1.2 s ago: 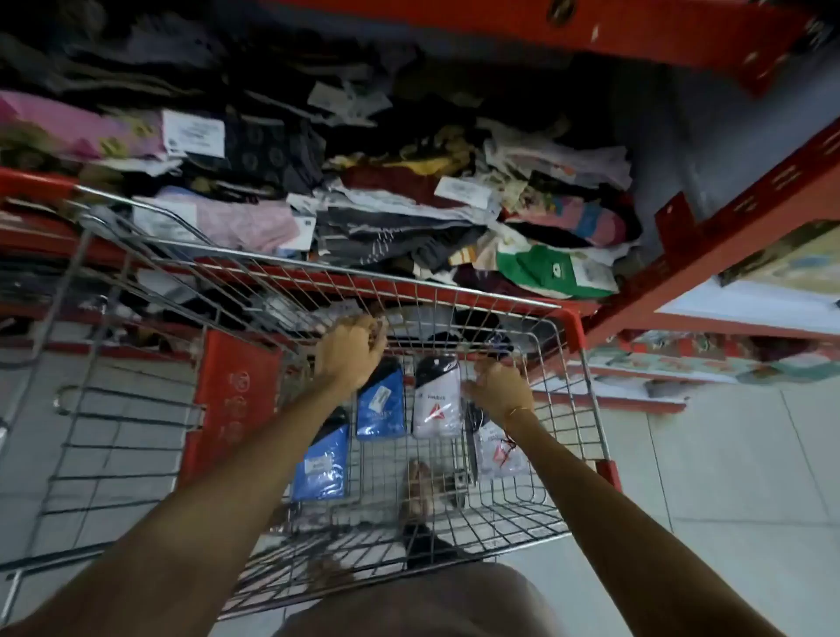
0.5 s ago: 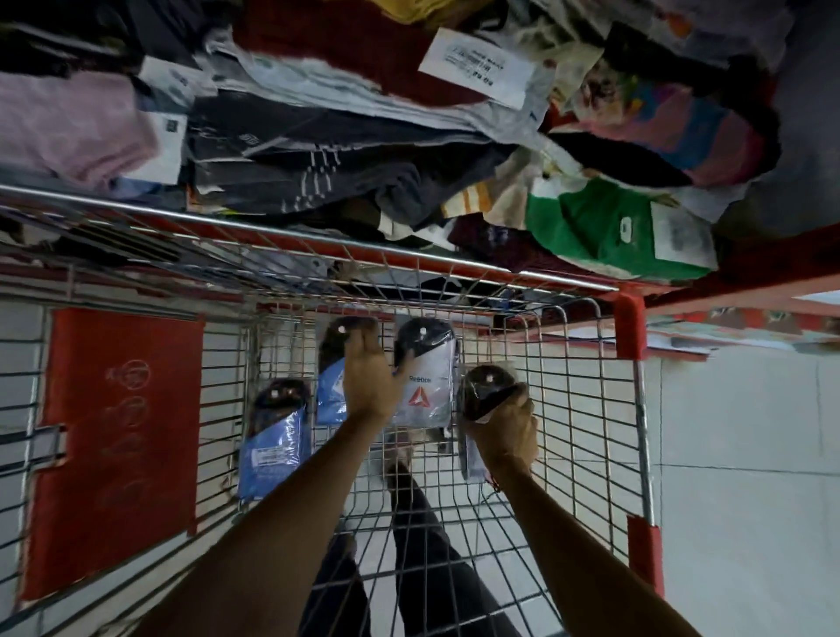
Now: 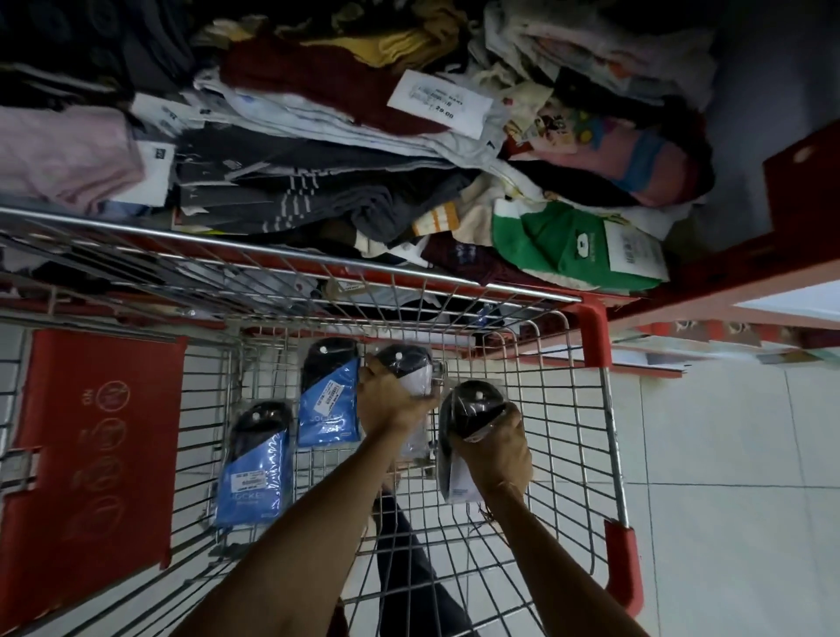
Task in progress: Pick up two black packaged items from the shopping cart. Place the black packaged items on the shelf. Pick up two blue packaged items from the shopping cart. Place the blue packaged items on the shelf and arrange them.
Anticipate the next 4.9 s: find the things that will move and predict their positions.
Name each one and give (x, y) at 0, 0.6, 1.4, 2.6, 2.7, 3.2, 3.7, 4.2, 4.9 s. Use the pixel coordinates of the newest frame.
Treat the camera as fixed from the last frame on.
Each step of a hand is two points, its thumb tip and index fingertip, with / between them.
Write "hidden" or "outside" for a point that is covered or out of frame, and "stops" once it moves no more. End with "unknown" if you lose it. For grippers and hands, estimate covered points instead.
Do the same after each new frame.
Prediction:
black and grey Reebok sock pack: (408, 398) (284, 322) hidden hidden hidden hidden hidden hidden hidden
black and grey Reebok sock pack: (470, 437) (483, 362) hidden hidden hidden hidden hidden hidden hidden
blue and black Jockey sock pack: (256, 465) (256, 465) (256, 465) (256, 465) (256, 465) (256, 465) (259, 462) (206, 419) hidden
blue and black Jockey sock pack: (328, 393) (328, 393) (328, 393) (328, 393) (328, 393) (328, 393) (329, 389) (308, 384) hidden
left hand: (446, 393)/(374, 359) (351, 356)/(179, 172) unknown
right hand: (445, 432)/(504, 411) (432, 374)/(593, 283) unknown

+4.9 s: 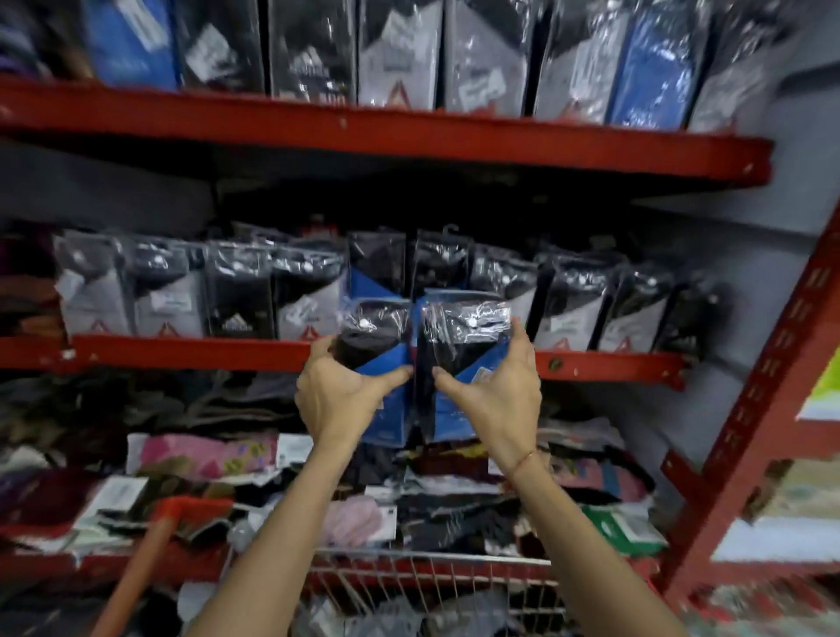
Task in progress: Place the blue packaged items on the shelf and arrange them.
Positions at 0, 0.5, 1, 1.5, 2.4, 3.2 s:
blue and black Jockey sock pack: (375, 368) (378, 281) (378, 296) (385, 296) stops
blue and black Jockey sock pack: (461, 365) (444, 277) (441, 298) stops
left hand: (412, 358)/(343, 345) (414, 269)/(340, 261) (409, 303)/(340, 277) (391, 334)/(385, 243) (511, 321)/(514, 238) (563, 313)/(581, 250)
right hand: (430, 365)/(513, 312) (424, 274)/(490, 235) (416, 305)/(476, 274) (459, 323)/(444, 246) (541, 325)/(564, 253) (621, 325)/(632, 256)

